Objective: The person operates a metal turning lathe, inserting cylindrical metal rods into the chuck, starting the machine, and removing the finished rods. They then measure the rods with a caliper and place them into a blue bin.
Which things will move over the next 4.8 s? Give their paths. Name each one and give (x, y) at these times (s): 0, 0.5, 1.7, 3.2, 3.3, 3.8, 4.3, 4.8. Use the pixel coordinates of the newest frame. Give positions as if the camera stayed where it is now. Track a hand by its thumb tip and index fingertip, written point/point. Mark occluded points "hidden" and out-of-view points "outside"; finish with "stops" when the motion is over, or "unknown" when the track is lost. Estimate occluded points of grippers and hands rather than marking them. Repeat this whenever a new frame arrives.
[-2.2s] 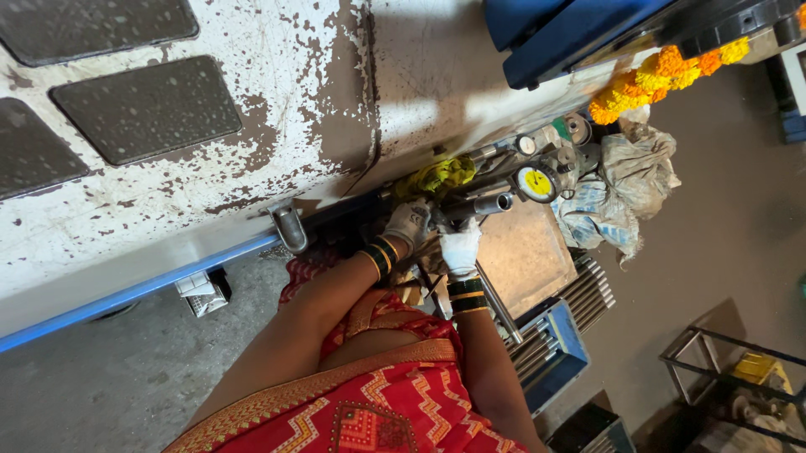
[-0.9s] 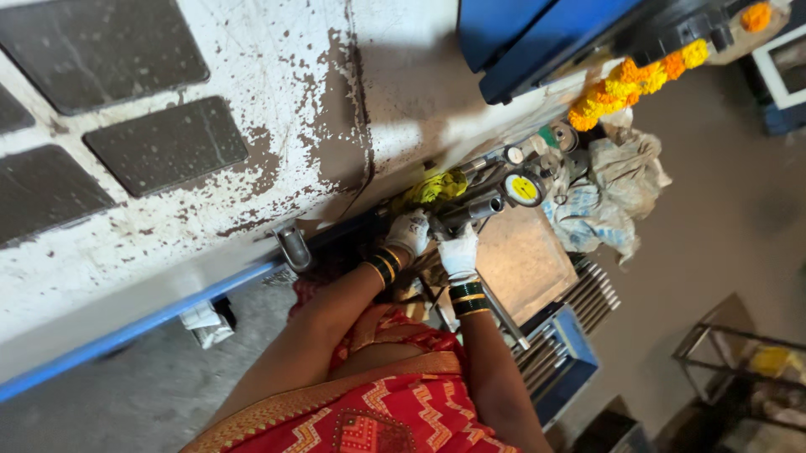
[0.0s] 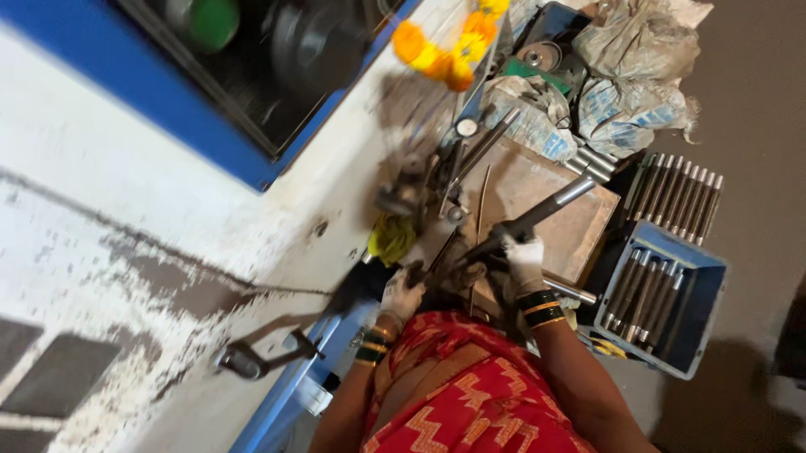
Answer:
steel rod with machined ends: (526, 220) (534, 183) (486, 159) stops
round metal ring gauge: (413, 273) (400, 293) (412, 288) (507, 392) (506, 383) (487, 374) (468, 365) (447, 356)
left hand: (427, 281)/(417, 262) (410, 302)/(407, 285) (414, 298)/(416, 279) (516, 407)/(518, 390) (514, 398)/(515, 385) (461, 389)/(452, 375) (410, 388)/(395, 376) (342, 378)/(325, 363)
right hand: (496, 221)/(501, 213) (519, 174)/(521, 180) (504, 185)/(501, 184) outside outside (579, 394)/(563, 391) (505, 382)/(486, 379) (446, 353)/(433, 340)

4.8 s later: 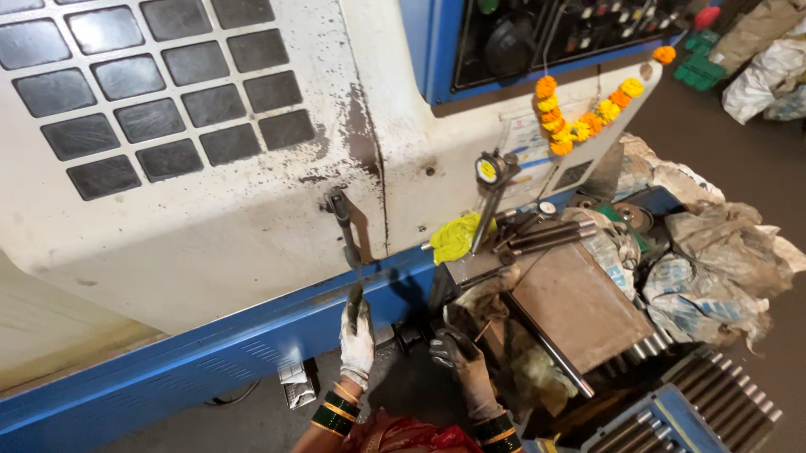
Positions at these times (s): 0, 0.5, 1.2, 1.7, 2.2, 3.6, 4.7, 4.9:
round metal ring gauge: (446, 346) (419, 278) (432, 183) stops
left hand: (363, 307)/(357, 293) (351, 244)/(352, 229) (365, 233)/(353, 213) (361, 232)/(355, 215) (360, 232)/(351, 208) (352, 216)/(352, 222) (356, 223)/(351, 208) (351, 221)/(355, 219)
right hand: (447, 342)/(442, 329) (406, 283)/(409, 268) (426, 179)/(437, 167) (422, 180)/(440, 165) (427, 177)/(438, 164) (427, 171)/(441, 161) (425, 176)/(438, 165) (426, 177)/(433, 166)

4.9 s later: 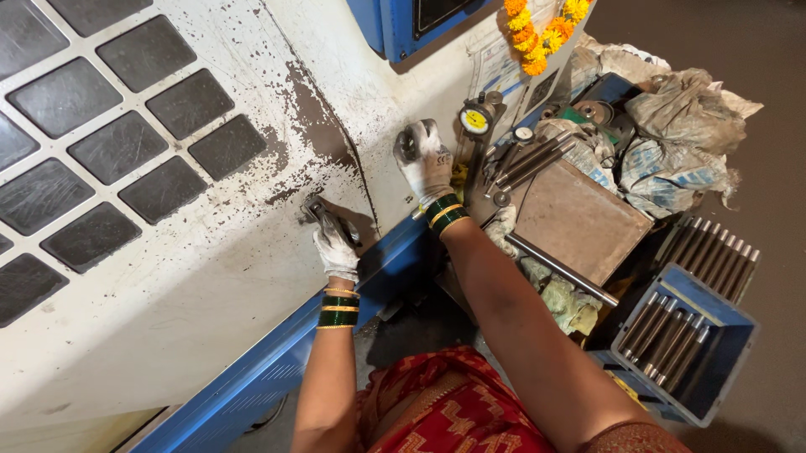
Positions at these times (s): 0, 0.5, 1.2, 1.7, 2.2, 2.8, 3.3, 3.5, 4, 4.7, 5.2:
round metal ring gauge: (407, 145) (408, 145) (408, 145) (407, 144) (408, 145) (407, 143) (403, 143) (404, 144) (403, 146) (397, 157) (392, 156)
left hand: (331, 213)/(333, 208) (338, 217)/(327, 203) (328, 214)/(335, 214) (341, 220)/(324, 199) (341, 219)/(328, 208) (342, 218)/(321, 195) (324, 207)/(334, 213) (338, 215)/(338, 210) (338, 219)/(323, 206) (330, 237)/(296, 213) (333, 232)/(312, 220)
right hand: (400, 140)/(404, 126) (400, 142)/(409, 129) (400, 142)/(409, 129) (399, 143)/(409, 130) (396, 142)/(407, 129) (395, 135)/(409, 121) (394, 139)/(404, 126) (393, 142)/(404, 126) (391, 146)/(401, 132) (398, 164)/(392, 147) (396, 167)/(388, 157)

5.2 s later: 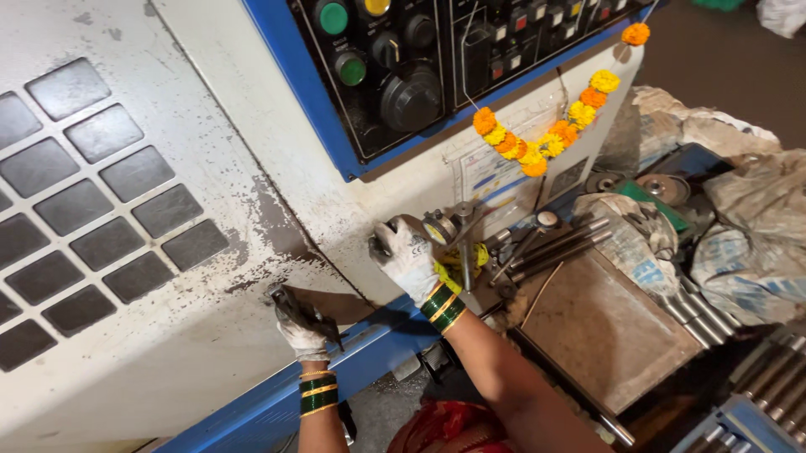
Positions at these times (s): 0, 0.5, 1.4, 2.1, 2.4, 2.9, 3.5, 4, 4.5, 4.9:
round metal ring gauge: (380, 245) (381, 244) (380, 246) (381, 246) (381, 247) (381, 245) (380, 246) (388, 240) (404, 236) (433, 236)
white sliding lathe door with grid window: (195, 245) (195, 245) (195, 245) (195, 245) (195, 245) (195, 245) (195, 245) (169, 264) (78, 315) (11, 356)
left hand: (322, 306)/(303, 293) (316, 300)/(303, 295) (312, 303)/(289, 284) (316, 307)/(289, 285) (321, 310)/(289, 282) (314, 306)/(285, 279) (301, 296)/(282, 296) (280, 315)/(249, 316) (206, 360)/(228, 357) (176, 395)/(158, 405)
right hand: (383, 256)/(375, 246) (372, 250)/(383, 224) (373, 246)/(383, 223) (373, 246)/(382, 227) (373, 247)/(385, 223) (372, 244)/(382, 227) (373, 246)/(384, 221) (383, 248)/(392, 228) (402, 234)/(412, 222) (418, 227)/(425, 219)

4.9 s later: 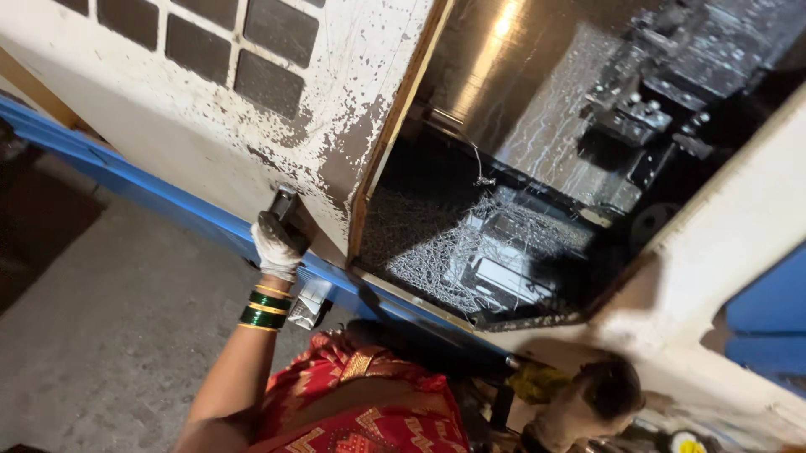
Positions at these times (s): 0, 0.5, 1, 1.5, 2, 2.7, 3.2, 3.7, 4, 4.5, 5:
round metal ring gauge: (609, 384) (499, 274) (487, 161) (544, 228) outside stops
white sliding lathe door with grid window: (268, 84) (214, 74) (174, 78) (172, 151) stops
steel rod with machined ends: hidden (443, 123) (443, 123) (443, 123) (443, 123) (463, 131) (476, 148) (513, 242) (511, 271) (500, 266) (503, 382)
left hand: (290, 214)/(273, 205) (261, 203)/(250, 199) (184, 204)/(233, 222) (174, 208)/(231, 201) (176, 216)/(227, 199) (169, 208)/(225, 187) (177, 211)/(230, 202) (209, 213)/(164, 209) (198, 217)/(149, 210) (143, 191)/(191, 181) (278, 253)/(264, 226)
right hand: (609, 362)/(624, 367) (469, 261)/(487, 244) (452, 155)/(477, 135) (525, 207)/(537, 206) (459, 164)/(464, 156) (487, 139)/(476, 138) (517, 166)/(504, 170) (522, 243)/(538, 251) (523, 265)/(532, 272) (486, 266)/(503, 265) (471, 368)/(495, 357)

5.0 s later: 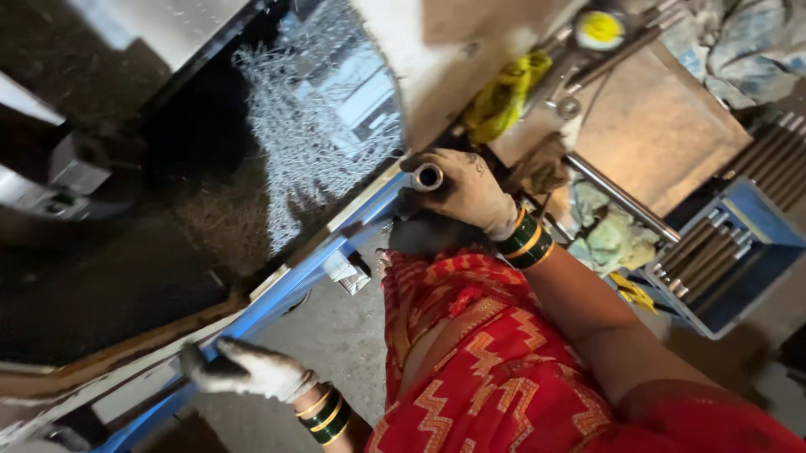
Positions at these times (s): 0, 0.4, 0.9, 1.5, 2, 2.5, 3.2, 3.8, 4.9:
steel rod with machined ends: (422, 186) (565, 158) (591, 139) (626, 121) (602, 143) (608, 141) (576, 119) (536, 132) (539, 122)
left hand: (218, 343)/(182, 350) (395, 266)/(397, 242) (481, 247)/(486, 229) (501, 233)/(510, 218) (480, 218)/(483, 199) (493, 207)/(495, 194) (483, 196)/(485, 185) (517, 168)/(494, 140) (551, 135)/(520, 113)
right hand: (410, 196)/(409, 166) (542, 174)/(550, 145) (571, 154)/(576, 133) (600, 123)/(612, 103) (577, 152)/(587, 134) (586, 148)/(595, 133) (546, 131)/(549, 114) (527, 141)/(531, 113) (510, 148)/(515, 134)

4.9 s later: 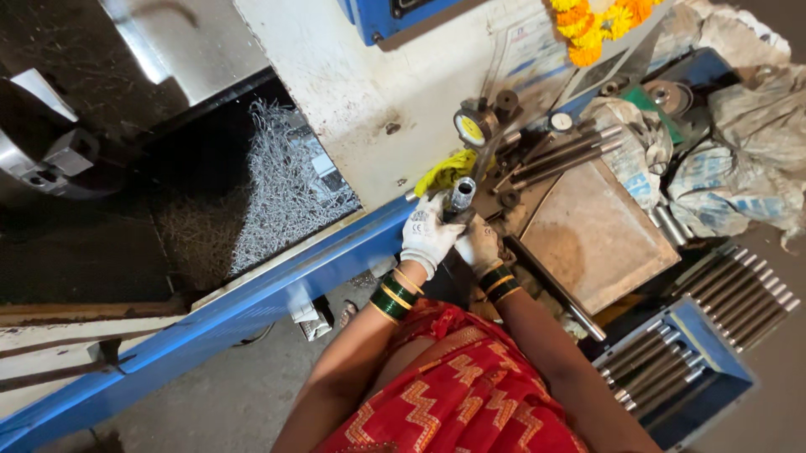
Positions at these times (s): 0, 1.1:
steel rod with machined ends: (458, 201) (466, 177)
left hand: (471, 215)/(451, 193) (468, 196)/(458, 168)
right hand: (447, 222)/(455, 212) (454, 200)/(459, 182)

